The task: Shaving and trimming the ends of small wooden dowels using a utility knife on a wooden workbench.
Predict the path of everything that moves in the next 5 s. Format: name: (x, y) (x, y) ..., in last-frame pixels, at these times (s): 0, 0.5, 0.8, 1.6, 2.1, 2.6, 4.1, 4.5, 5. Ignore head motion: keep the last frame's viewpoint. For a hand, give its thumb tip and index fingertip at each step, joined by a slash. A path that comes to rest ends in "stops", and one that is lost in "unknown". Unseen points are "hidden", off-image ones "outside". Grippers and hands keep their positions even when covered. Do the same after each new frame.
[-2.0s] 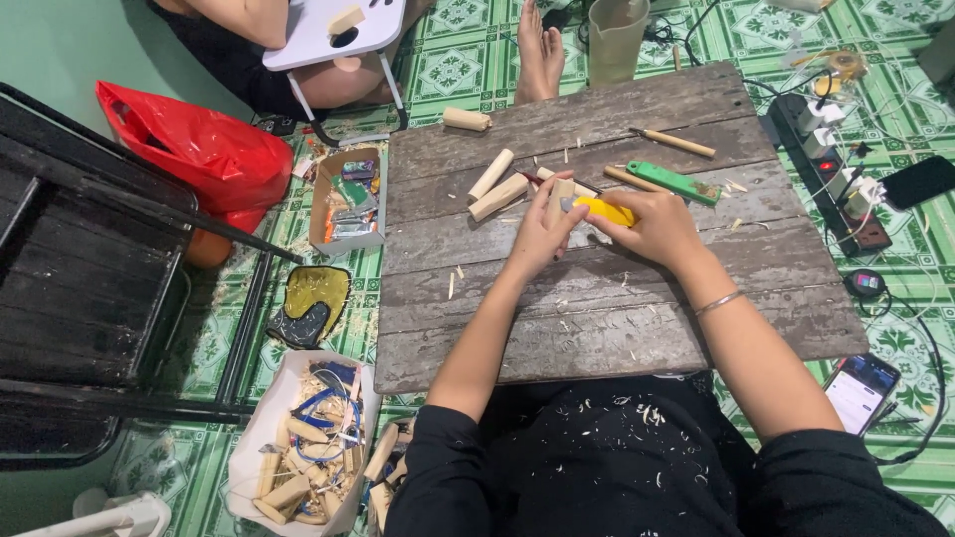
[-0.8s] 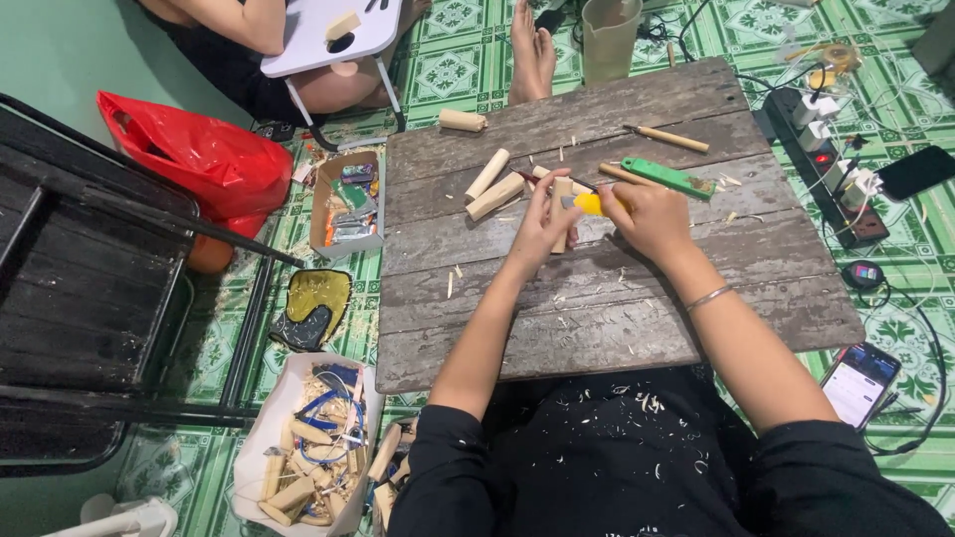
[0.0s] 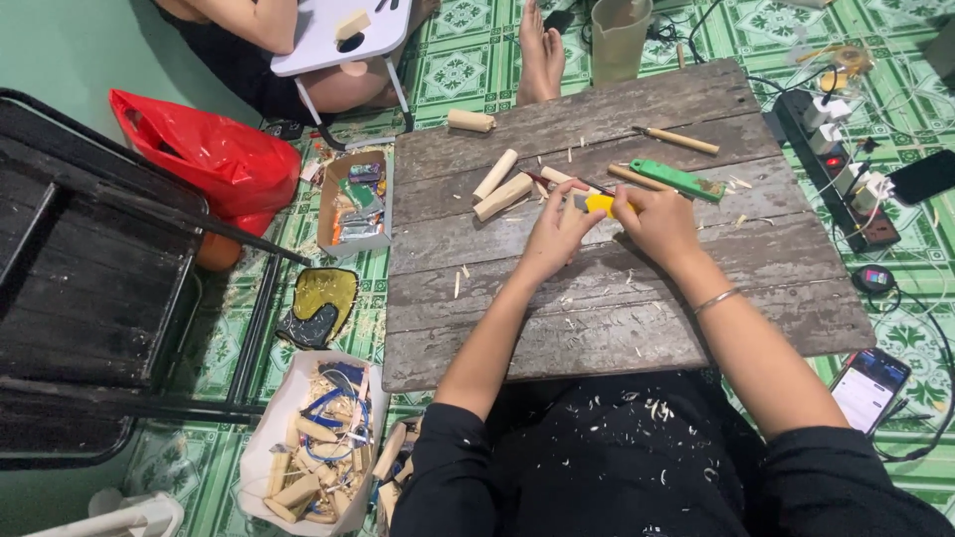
left hand: (601, 213)/(586, 187) (604, 204)/(574, 192) (608, 216)/(564, 181) (605, 206)/(585, 188) (600, 226)/(577, 173) (605, 213)/(590, 186) stops

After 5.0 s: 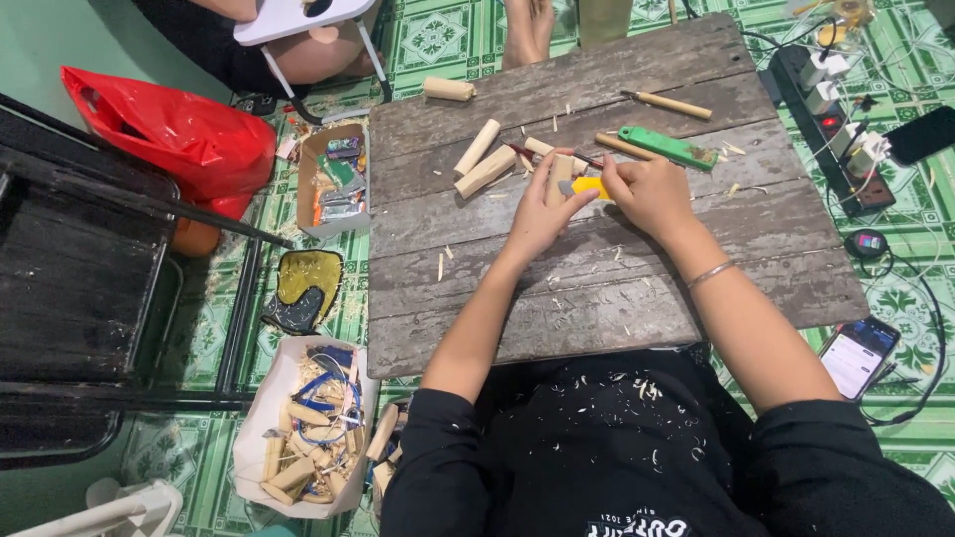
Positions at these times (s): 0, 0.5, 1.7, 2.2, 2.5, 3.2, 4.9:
yellow utility knife: (594, 188) (592, 189) (572, 203) (571, 201) (572, 197) (581, 185) (594, 167)
pale wooden dowel: (558, 186) (554, 190) (535, 188) (536, 185) (536, 183) (543, 185) (576, 187)
left hand: (598, 196)/(572, 154) (593, 192)/(567, 143) (510, 149)/(555, 139) stops
right hand: (603, 163)/(622, 197) (591, 166)/(609, 194) (563, 213)/(564, 196) (561, 210)/(562, 191) (561, 207)/(564, 188) (573, 194)/(575, 175) (576, 206)/(572, 171)

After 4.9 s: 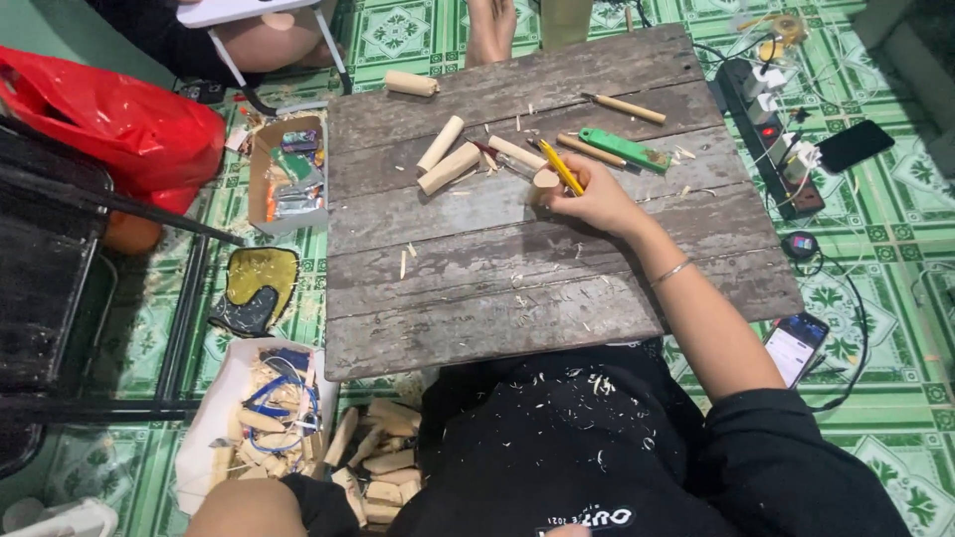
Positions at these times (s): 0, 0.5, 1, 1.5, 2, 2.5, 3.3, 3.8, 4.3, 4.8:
yellow utility knife: (563, 169) (568, 172) (565, 168) (566, 174) (602, 156) (565, 188) stops
pale wooden dowel: (545, 188) (551, 190) (549, 191) (549, 193) (542, 194) (524, 188) stops
right hand: (545, 206)/(541, 173) (548, 207)/(544, 174) (547, 203)/(545, 171) (543, 207)/(543, 172) (616, 128)/(577, 147) (566, 174)/(585, 191) (570, 167)/(586, 192) stops

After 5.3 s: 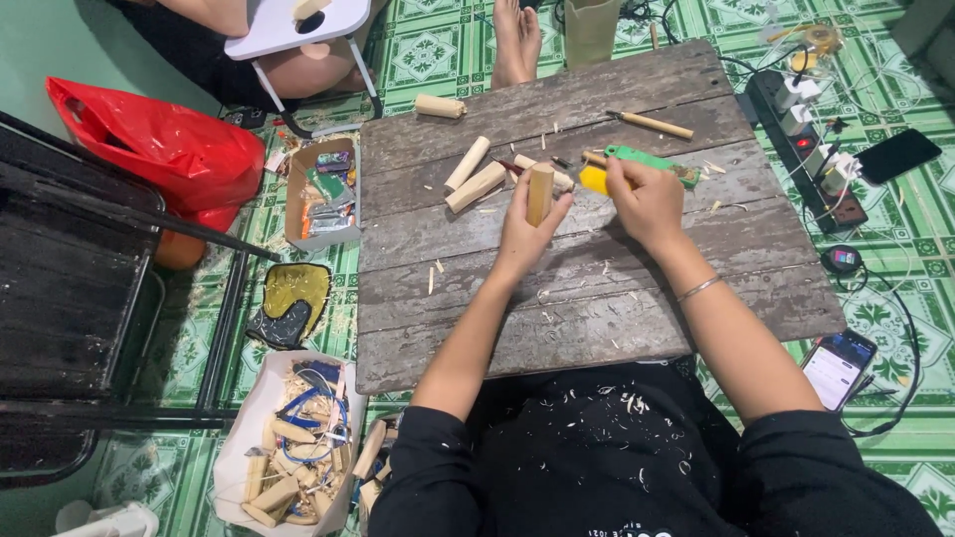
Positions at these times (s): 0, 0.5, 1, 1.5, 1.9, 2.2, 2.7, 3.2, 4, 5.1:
yellow utility knife: (600, 182) (589, 195) (586, 194) (586, 192) (604, 170) (615, 162) (605, 165) (602, 187) (595, 187) (606, 178)
pale wooden dowel: (539, 197) (541, 201) (539, 201) (538, 201) (540, 200) (546, 197) (536, 200) (541, 201) (555, 208) (567, 201)
left hand: (574, 199)/(546, 166) (582, 208)/(548, 172) (579, 205)/(546, 173) (580, 203)/(545, 174) (585, 203)/(555, 165) (567, 199)/(554, 175) (554, 192)/(543, 172) (556, 196)/(544, 182) (562, 208)/(559, 192) (574, 209)/(567, 177)
right hand: (609, 162)/(612, 191) (596, 172)/(613, 201) (592, 173)/(609, 204) (594, 171)/(607, 204) (620, 151)/(620, 192) (629, 141)/(618, 179) (604, 155)/(599, 176) (571, 198)/(579, 199) (567, 221)/(564, 195) (568, 204)/(573, 183)

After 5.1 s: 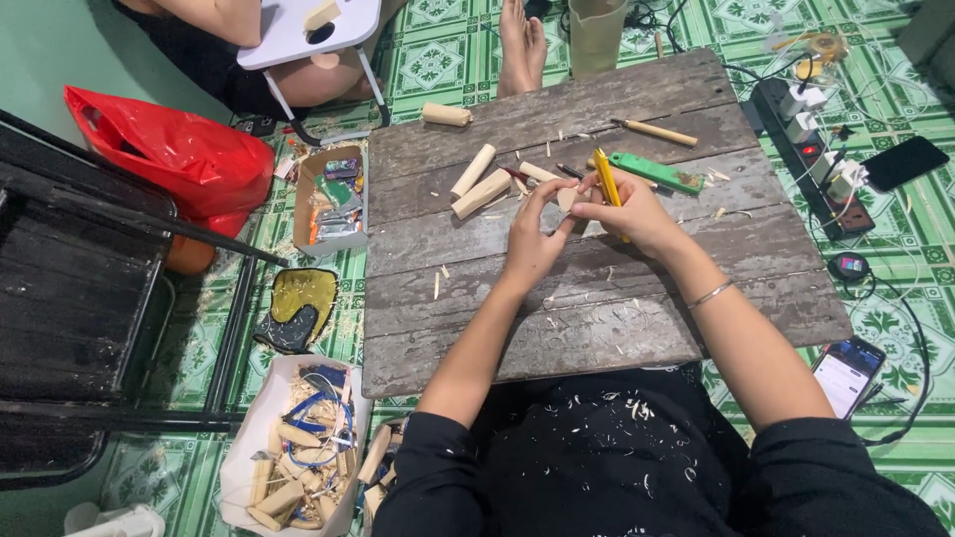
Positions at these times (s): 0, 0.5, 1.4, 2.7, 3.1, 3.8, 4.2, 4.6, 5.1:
yellow utility knife: (610, 185) (606, 181) (587, 206) (586, 204) (602, 172) (588, 216) (603, 192) (594, 213) (596, 186)
pale wooden dowel: (571, 207) (570, 212) (557, 206) (554, 206) (542, 203) (545, 202) (541, 206) (548, 216) (546, 209)
left hand: (578, 216)/(571, 183) (571, 204)/(565, 166) (594, 215)/(571, 161) (591, 210)/(562, 161) (572, 205)/(539, 166) (553, 211)/(545, 167) (550, 216)/(552, 164) (569, 211)/(567, 170) (566, 211)/(558, 173)
right hand: (573, 211)/(578, 190) (615, 159)/(605, 194) (594, 189)/(611, 214) (599, 185)/(615, 212) (613, 164)/(617, 187) (588, 207)/(570, 229) (602, 178)/(584, 203) (587, 195)/(588, 229) (581, 194)/(582, 181)

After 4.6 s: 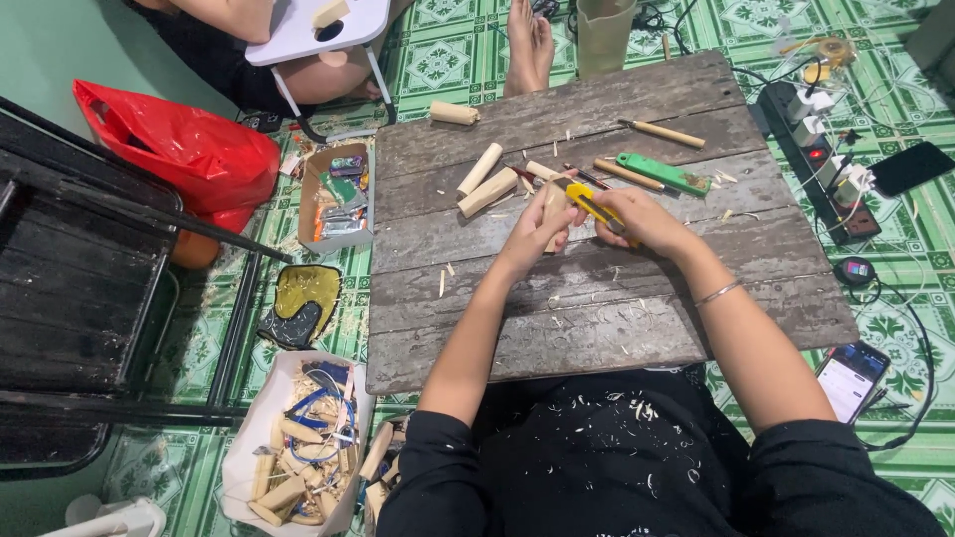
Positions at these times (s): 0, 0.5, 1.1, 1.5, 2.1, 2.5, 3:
yellow utility knife: (600, 213) (601, 186) (592, 189) (598, 205) (605, 211) stops
pale wooden dowel: (554, 216) (551, 209) (557, 213) (542, 205) (535, 203) (536, 205) (527, 200)
left hand: (575, 211)/(573, 170) (571, 211)/(564, 173) (575, 215)/(561, 166) (555, 212)/(546, 159) (560, 191)/(560, 186) (562, 193)/(559, 185) (557, 189)/(552, 187)
right hand: (593, 196)/(593, 230) (586, 195)/(588, 182) (592, 195)/(586, 191) (596, 202)/(583, 205) (593, 190)/(582, 217) (594, 191)/(582, 219) (592, 196)/(578, 225)

